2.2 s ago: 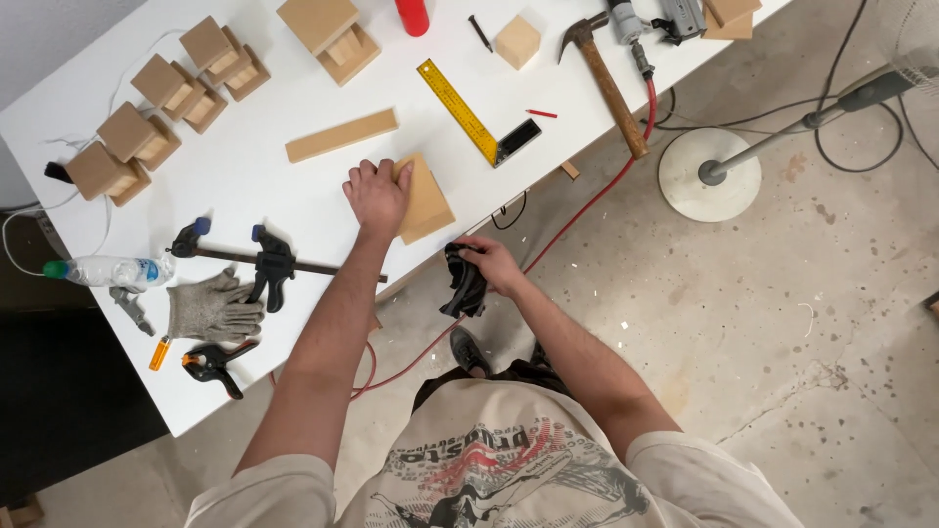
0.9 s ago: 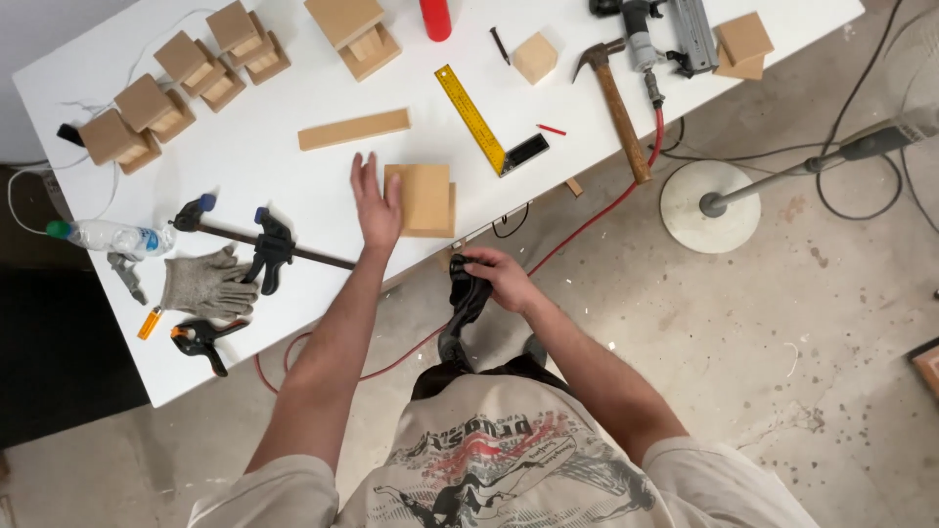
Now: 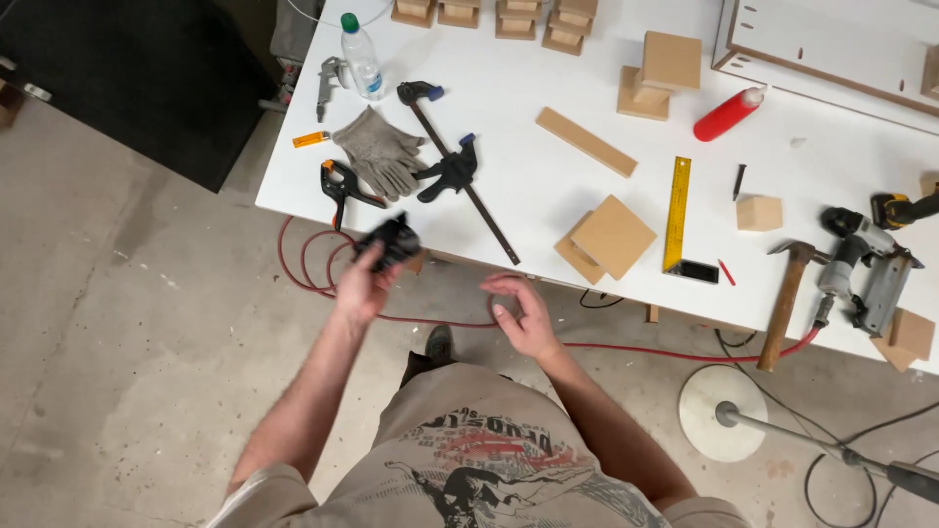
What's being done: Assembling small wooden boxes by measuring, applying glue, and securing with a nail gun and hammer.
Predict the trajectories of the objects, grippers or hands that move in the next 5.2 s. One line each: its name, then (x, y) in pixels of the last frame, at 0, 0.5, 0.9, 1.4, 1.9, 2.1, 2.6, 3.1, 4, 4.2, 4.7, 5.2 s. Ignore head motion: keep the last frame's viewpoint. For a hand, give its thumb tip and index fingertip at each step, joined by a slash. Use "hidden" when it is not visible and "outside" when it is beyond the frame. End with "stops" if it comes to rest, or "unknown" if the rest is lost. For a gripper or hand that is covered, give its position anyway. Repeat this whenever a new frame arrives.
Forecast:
crumpled black cloth: (389, 243) (291, 178) (283, 183) stops
wooden box assembly with square end plates: (606, 239) (606, 239) (606, 239) (616, 214) (648, 181) (612, 191) (605, 199) (621, 187) (621, 189) (621, 189) (619, 189) (651, 186)
yellow try square with black handle: (678, 224) (678, 224) (678, 224) (678, 224) (678, 224) (678, 224) (678, 224) (678, 224) (678, 224) (678, 224) (705, 209) (730, 189)
left hand: (382, 242)/(384, 241) (280, 184)/(264, 183) (447, 218)/(442, 228) (638, 230)/(621, 218) (642, 205)/(625, 178) (624, 163)/(603, 184) (620, 176)/(579, 188) (621, 169)/(589, 182) (561, 229)/(548, 237) (565, 255)/(552, 264) (638, 211)/(640, 178) (689, 210)/(696, 170)
right hand: (498, 303)/(492, 282) (551, 329)/(547, 333) (662, 264)/(659, 260) (686, 225)/(667, 226) (672, 215)/(670, 199) (641, 219)/(643, 205) (624, 223)/(628, 220) (594, 235)/(629, 173) (649, 287)/(650, 299) (674, 270)/(677, 263) (695, 247)/(709, 233) (712, 231)/(715, 225)

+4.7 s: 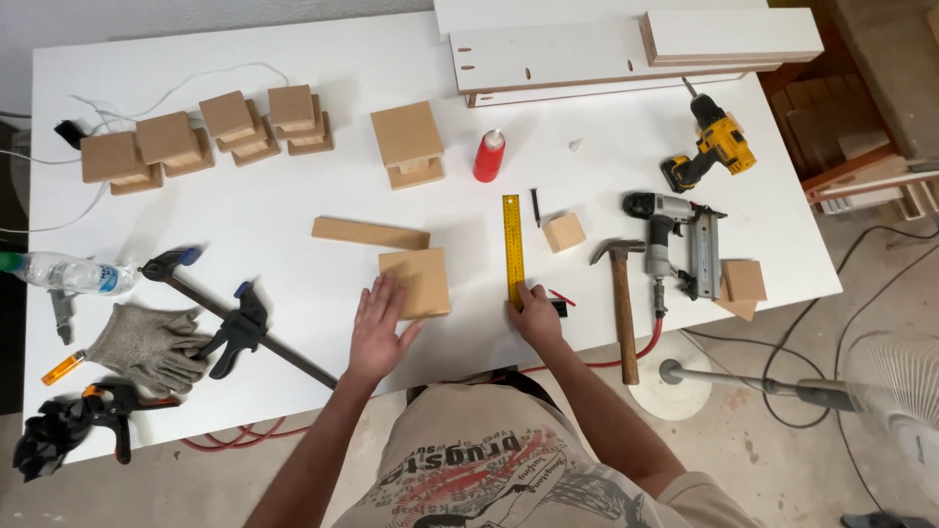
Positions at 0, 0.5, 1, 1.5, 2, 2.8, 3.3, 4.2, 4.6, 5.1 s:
wooden box assembly with square end plates: (415, 282) (450, 259) (451, 259) (456, 260) (456, 260) (454, 266) (454, 279) stops
yellow try square with black handle: (514, 255) (525, 228) stops
long flat wooden strip: (371, 233) (371, 233) (371, 233) (371, 233) (377, 230) (333, 249) stops
left hand: (419, 319)/(404, 288) (476, 286)/(462, 249) (433, 348)/(432, 336) (399, 367)/(395, 376) (387, 244)/(385, 221) (433, 291)/(422, 272) (434, 321)/(428, 313) (428, 318)/(428, 307) (409, 294)/(418, 281) (462, 223)/(448, 238)
right hand: (510, 307)/(520, 285) (524, 279)/(524, 272) (481, 277)/(485, 249) (464, 360)/(465, 356) (504, 387)/(504, 391) (483, 284)/(484, 269) (485, 312)/(485, 301) (482, 314)/(485, 301) (506, 303)/(500, 285) (454, 259)/(474, 262)

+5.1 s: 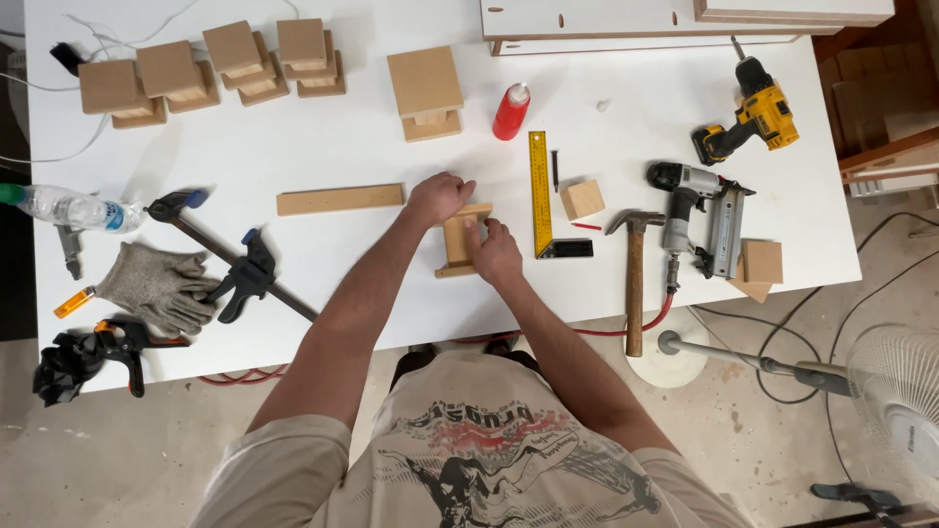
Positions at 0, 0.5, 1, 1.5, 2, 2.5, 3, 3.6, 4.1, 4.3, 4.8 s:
yellow try square with black handle: (540, 198) (540, 198) (540, 198) (540, 198) (540, 198) (540, 198) (546, 196) (560, 197) (464, 208) stops
short red pencil: (587, 226) (587, 226) (587, 226) (587, 226) (587, 226) hidden hidden (544, 288) (493, 282) (493, 266) (493, 266)
left hand: (478, 183)/(461, 197) (467, 183)/(458, 194) (431, 227)/(427, 219) (403, 241)/(413, 255) (427, 253)/(421, 250) (433, 293)/(432, 301) (464, 312)/(459, 314) (469, 302)/(469, 290) (389, 252)/(396, 248) (397, 254)/(404, 250) (400, 240)/(405, 238)
right hand: (466, 221)/(486, 225) (461, 220)/(480, 227) (484, 278)/(490, 269) (480, 240)/(480, 246) (554, 270)/(551, 272) (590, 229)/(584, 221) (579, 260)/(574, 233) (521, 289)/(537, 268) (482, 284)/(483, 280) (481, 264)/(490, 263) (476, 267)/(481, 269)

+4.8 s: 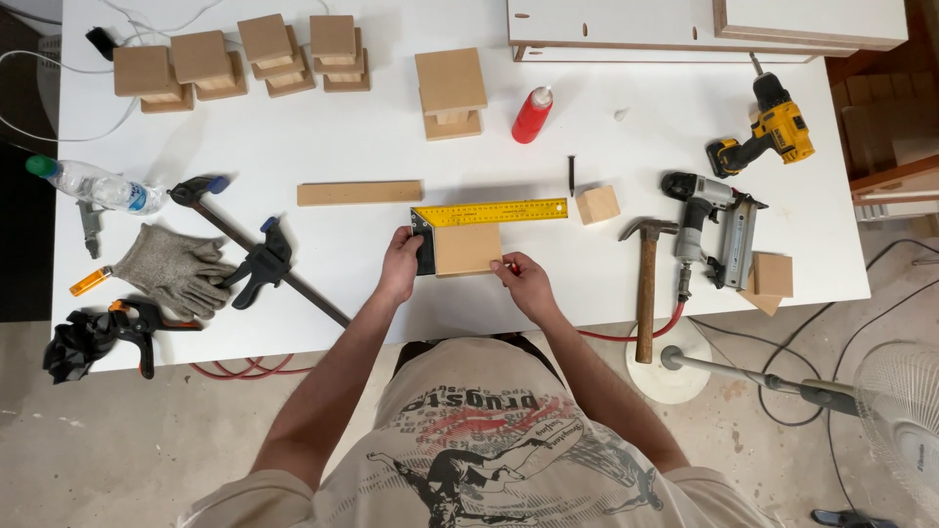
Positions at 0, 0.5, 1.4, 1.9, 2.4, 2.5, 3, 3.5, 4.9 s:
wooden box assembly with square end plates: (467, 245) (468, 244) (464, 229) (466, 239) (465, 246) (464, 247) (492, 241) (486, 254) (471, 261)
yellow try square with black handle: (484, 213) (487, 214) (438, 183) (455, 199) (467, 211) (467, 210) (454, 201) (503, 217) (506, 223)
short red pencil: (509, 265) (508, 265) hidden hidden hidden hidden hidden (525, 263) (483, 239)
left hand: (418, 236)/(422, 234) (436, 225)/(430, 229) (375, 210)/(376, 221) (394, 221)/(394, 231) (405, 230)/(405, 240) (405, 230)/(405, 239) (395, 230)/(397, 241) (446, 230)/(445, 238) (462, 240)/(449, 240)
right hand: (493, 265)/(497, 268) (491, 265)/(495, 268) (494, 229)/(491, 234) (492, 246)/(491, 249) (490, 252)/(490, 256) (490, 252)/(489, 257) (476, 280)/(474, 278) (505, 262)/(516, 259) (477, 239)/(473, 233)

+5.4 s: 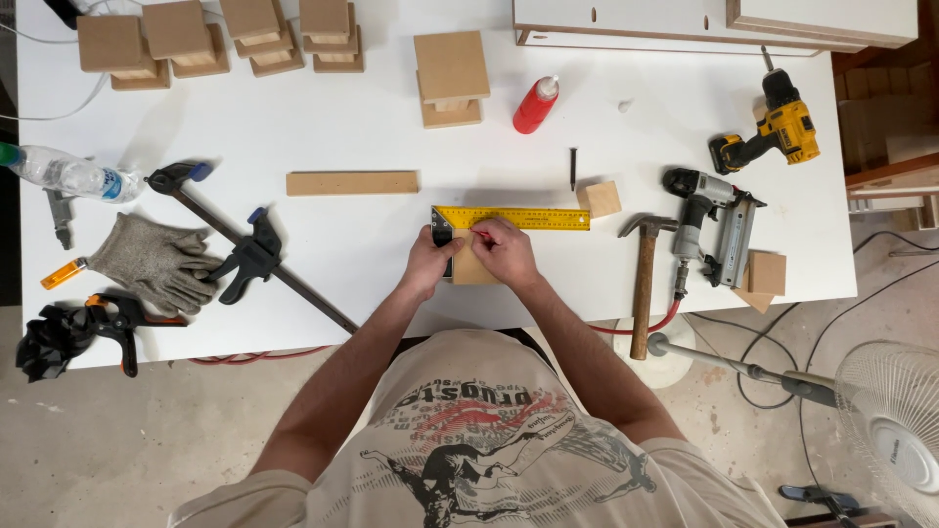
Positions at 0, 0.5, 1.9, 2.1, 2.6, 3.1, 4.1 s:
yellow try square with black handle: (506, 219) (507, 219) (506, 218) (506, 218) (516, 219) (484, 204) (490, 205)
short red pencil: (483, 236) (483, 236) (482, 236) (483, 236) (478, 249) (474, 262) (475, 260)
left hand: (462, 237)/(449, 236) (462, 236)/(449, 237) (463, 236)/(449, 237) (463, 237)/(450, 237) (466, 218)/(451, 214) (443, 225)/(431, 229) (454, 231)/(439, 232)
right hand: (474, 234)/(472, 230) (476, 235)/(472, 230) (476, 235)/(472, 231) (475, 234)/(471, 230) (496, 272)/(493, 255) (465, 280)/(462, 263) (470, 274)/(462, 267)

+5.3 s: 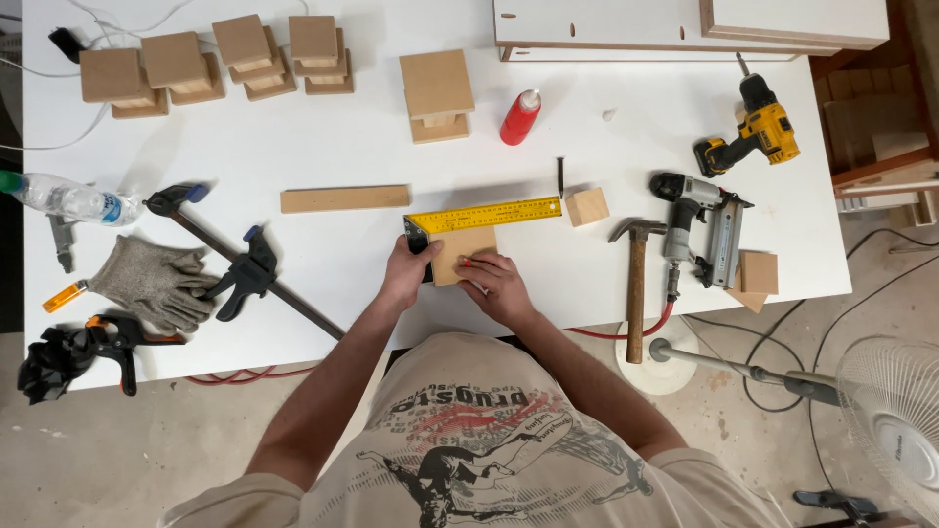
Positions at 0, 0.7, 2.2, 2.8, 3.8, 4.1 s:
short red pencil: (465, 264) (464, 264) (470, 233) (490, 231) (509, 247) (533, 251)
left hand: (443, 239)/(428, 239) (444, 237)/(430, 237) (439, 239)/(426, 239) (437, 238)/(426, 238) (428, 232)/(416, 237) (433, 223)/(424, 226)
right hand: (459, 281)/(455, 270) (462, 277)/(455, 268) (463, 233)/(462, 226) (485, 232)/(484, 225) (513, 260)/(499, 255) (497, 268)/(518, 256)

